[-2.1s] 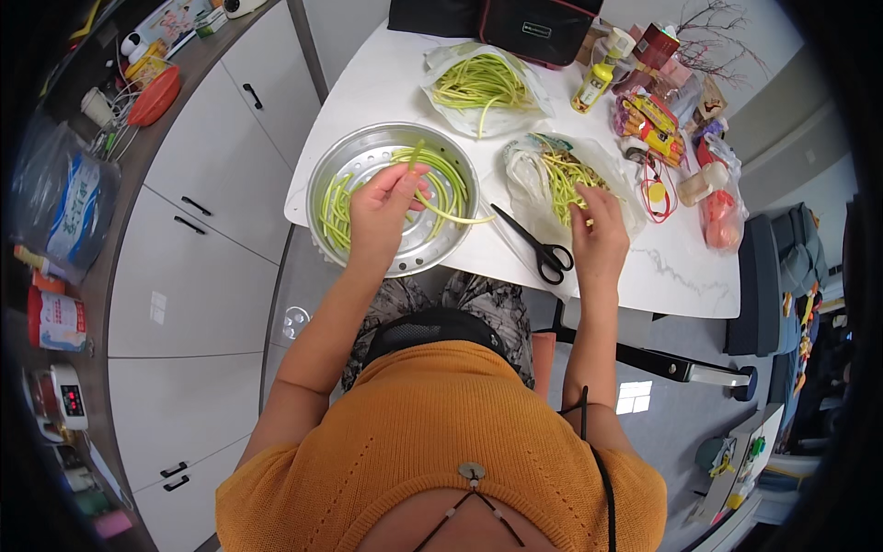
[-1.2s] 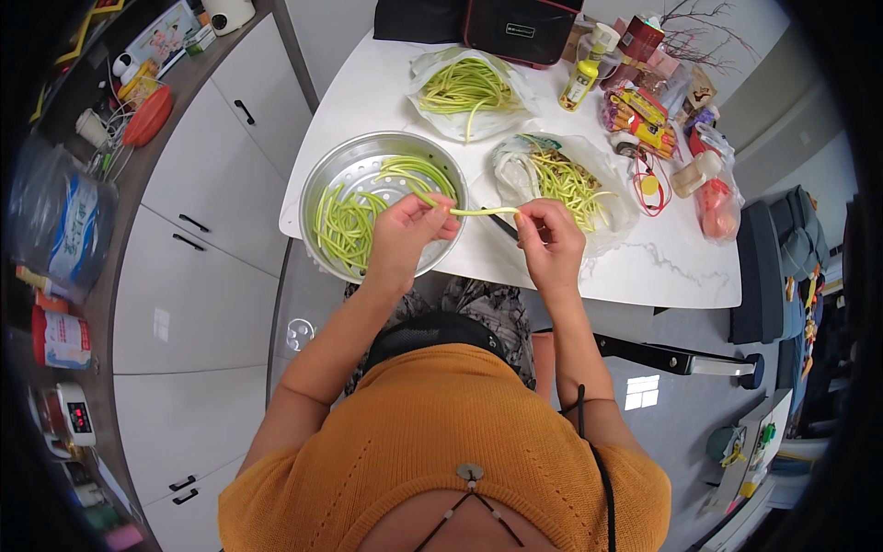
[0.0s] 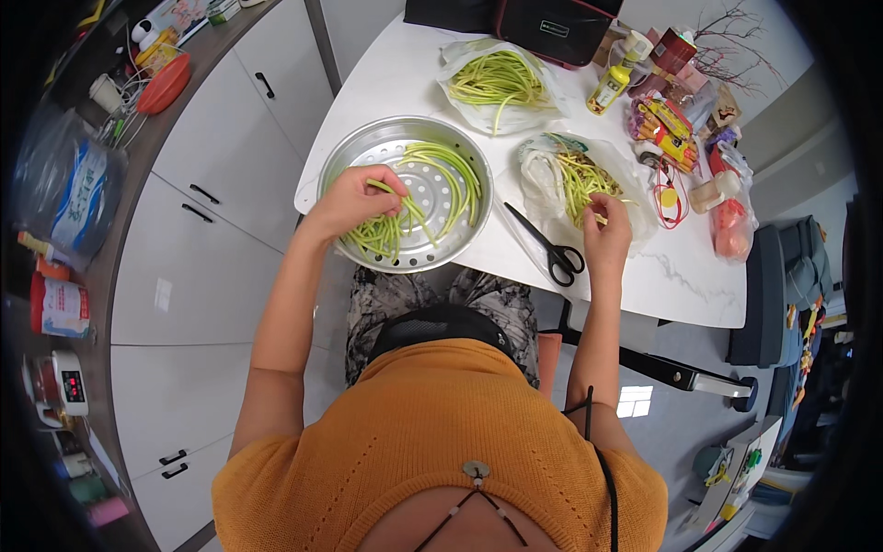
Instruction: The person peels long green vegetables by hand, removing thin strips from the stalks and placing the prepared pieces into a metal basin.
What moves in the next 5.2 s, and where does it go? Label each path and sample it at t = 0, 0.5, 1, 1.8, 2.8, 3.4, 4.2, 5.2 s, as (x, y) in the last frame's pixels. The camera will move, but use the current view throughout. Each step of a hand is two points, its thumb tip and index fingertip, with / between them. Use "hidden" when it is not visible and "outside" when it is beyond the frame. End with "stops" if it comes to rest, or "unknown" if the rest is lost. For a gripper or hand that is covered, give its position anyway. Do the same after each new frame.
long green vegetable stalk: hidden hidden (458, 175) (462, 172) (481, 225) (494, 242) (493, 221) (492, 222)
left hand: (398, 200)/(401, 197) (394, 179)/(392, 169) (444, 179)/(452, 175) (444, 172)/(441, 164) (479, 232)/(477, 223) (489, 249)/(487, 243) (484, 225)/(482, 216) (496, 229)/(491, 222)
right hand: (588, 209)/(592, 199) (579, 209)/(579, 200) (573, 214)/(572, 206) (533, 219)/(525, 215) (533, 224)/(519, 198) (533, 225)/(527, 212) (530, 252)/(512, 217) (532, 227)/(534, 214)

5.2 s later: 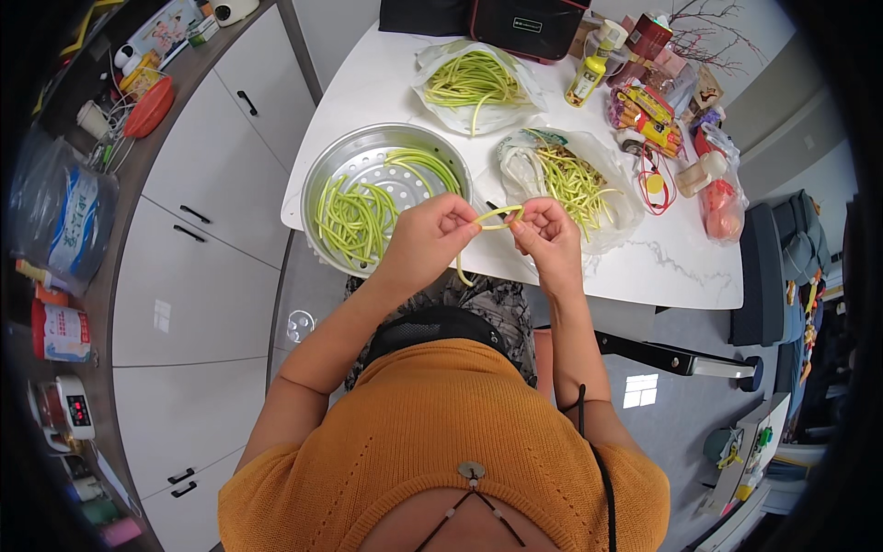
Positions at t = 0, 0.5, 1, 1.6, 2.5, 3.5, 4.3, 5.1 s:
long green vegetable stalk: (473, 222) (455, 213) (438, 199) (450, 202) (485, 227) (491, 235) (479, 213) (358, 205)
left hand: (477, 229)/(472, 222) (454, 195)/(450, 191) (433, 182)/(429, 176) (444, 193)/(442, 189) (470, 229)/(471, 229) (485, 241)/(487, 235) (473, 227)/(477, 227) (359, 202)/(365, 193)
right hand: (513, 223)/(515, 211) (513, 227)/(509, 214) (570, 202)/(571, 185) (506, 224)/(512, 219) (540, 210)/(507, 196) (516, 223)/(501, 216) (500, 228)/(500, 221) (579, 199)/(584, 183)

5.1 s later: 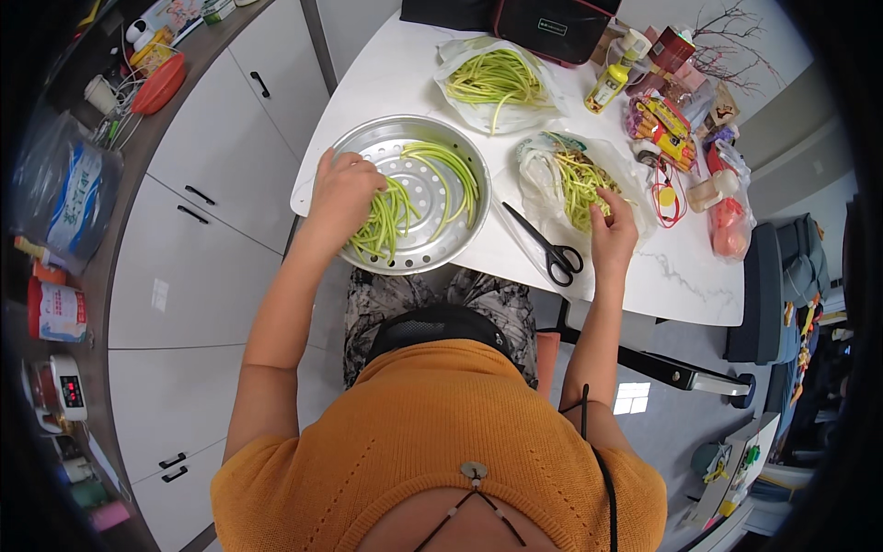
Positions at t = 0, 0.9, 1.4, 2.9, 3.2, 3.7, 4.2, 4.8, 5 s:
long green vegetable stalk: hidden (457, 182) (472, 166) (502, 246) (502, 237) (514, 227) (520, 235) (523, 223) (524, 228)
left hand: (373, 193)/(380, 185) (447, 195)/(453, 192) (448, 170)/(466, 157) (501, 255)/(504, 240) (498, 245)/(499, 236) (496, 232)/(502, 221) (504, 243)/(508, 231) (499, 234)/(502, 223) (500, 234)/(506, 222)
right hand: (595, 207)/(601, 191) (565, 213)/(565, 200) (550, 214)/(545, 204) (540, 225)/(532, 214) (546, 226)/(538, 210) (551, 251)/(526, 218) (541, 242)/(532, 222) (564, 241)/(537, 216) (566, 250)/(527, 220)

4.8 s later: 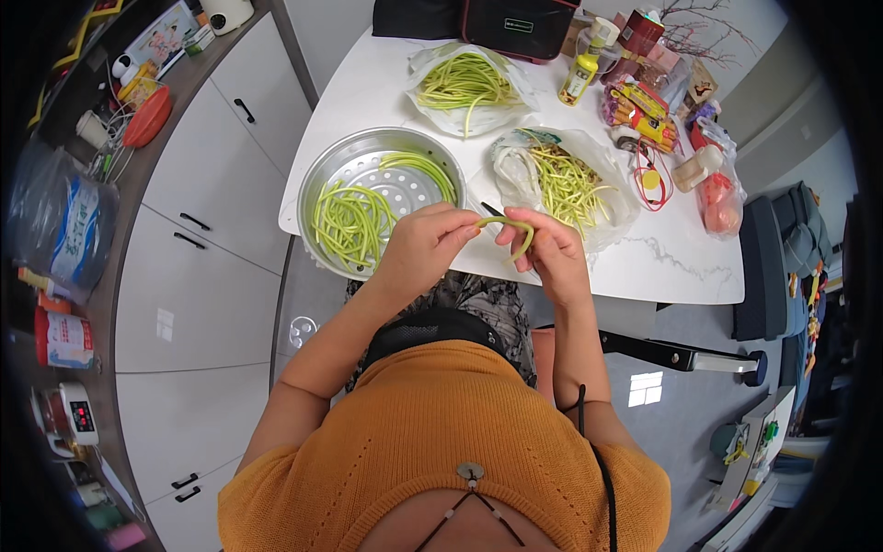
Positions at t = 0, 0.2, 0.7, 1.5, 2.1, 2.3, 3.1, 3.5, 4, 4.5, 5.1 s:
long green vegetable stalk: (494, 219) (495, 224) (496, 235) (446, 181) (443, 183) (438, 176) (456, 189) (438, 182) (454, 192) (491, 230) (494, 230)
left hand: (472, 233)/(475, 222) (473, 232)/(478, 220) (476, 243)/(482, 232) (455, 201)/(461, 196) (455, 210)/(465, 210) (458, 208)/(465, 207) (473, 225)/(476, 230) (460, 205)/(469, 206) (473, 226)/(477, 227) (469, 232)/(467, 223) (465, 231)/(468, 216)
right hand: (535, 232)/(507, 210) (536, 240)/(498, 215) (512, 244)/(498, 221) (494, 239)/(482, 236) (481, 251)/(480, 243) (483, 251)/(482, 243) (484, 246)/(485, 239) (488, 246)/(493, 239) (536, 212)/(538, 203) (515, 224)/(510, 213) (504, 245)/(501, 238)

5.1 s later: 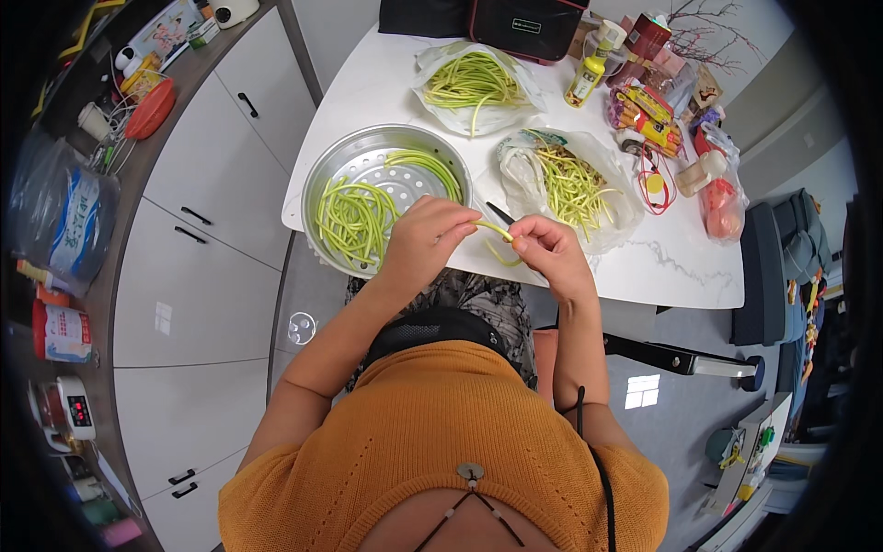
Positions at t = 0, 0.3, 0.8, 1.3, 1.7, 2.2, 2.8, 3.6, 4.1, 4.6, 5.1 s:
long green vegetable stalk: (501, 230) (503, 228) (504, 234) (494, 223) (501, 230) (498, 230) (416, 181) hidden hidden hidden hidden
long green vegetable stalk: hidden hidden hidden hidden hidden hidden hidden (443, 207) (405, 166) (466, 188) (495, 223)
left hand: (472, 231)/(475, 216) (477, 234)/(481, 221) (486, 246)/(490, 235) (472, 227)/(477, 215) (476, 232)/(479, 236) (485, 243)/(484, 233) (418, 194)/(425, 187) (438, 227)/(435, 216) (411, 167)/(408, 162) (448, 191)/(449, 183) (481, 240)/(484, 218)
right hand: (511, 246)/(507, 238) (504, 247)/(496, 219) (510, 234)/(504, 220) (513, 230)/(512, 219) (516, 239)/(513, 232) (511, 234)/(512, 227) (550, 214)/(552, 207) (566, 205)/(568, 188) (559, 205)/(560, 190) (508, 223)/(505, 202) (516, 209)/(511, 211)

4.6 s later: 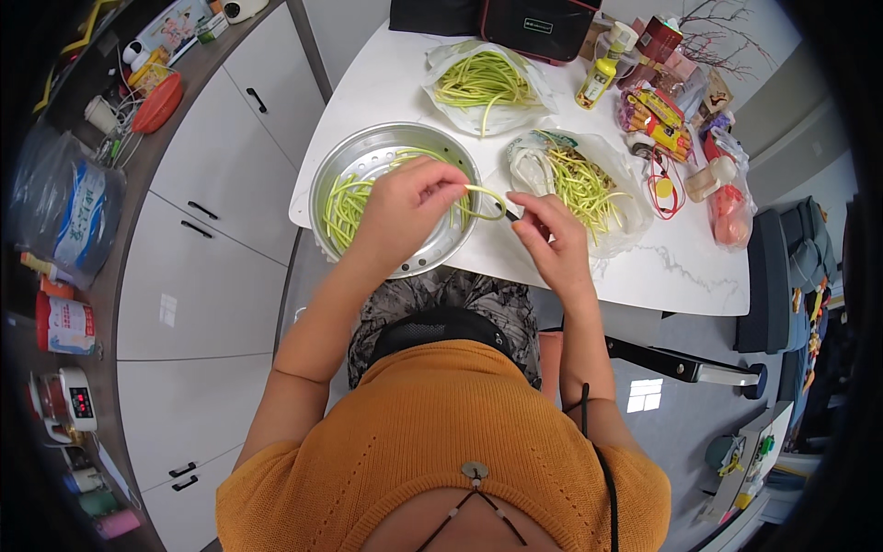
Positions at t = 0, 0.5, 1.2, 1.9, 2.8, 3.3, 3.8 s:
long green vegetable stalk: (476, 189) (504, 225) (457, 214) (477, 223) (421, 184) (439, 191) (452, 195)
left hand: (457, 191)/(459, 183) (490, 242)/(493, 219) (455, 219)/(459, 215) (482, 230)/(479, 223) (399, 162)/(411, 155) (418, 166)/(430, 163) (429, 181)/(440, 180)
right hand: (517, 225)/(515, 204) (526, 212)/(520, 213) (531, 223)/(529, 201) (519, 218)/(520, 217) (593, 199)/(599, 191) (537, 211)/(540, 196) (519, 215)/(522, 211)

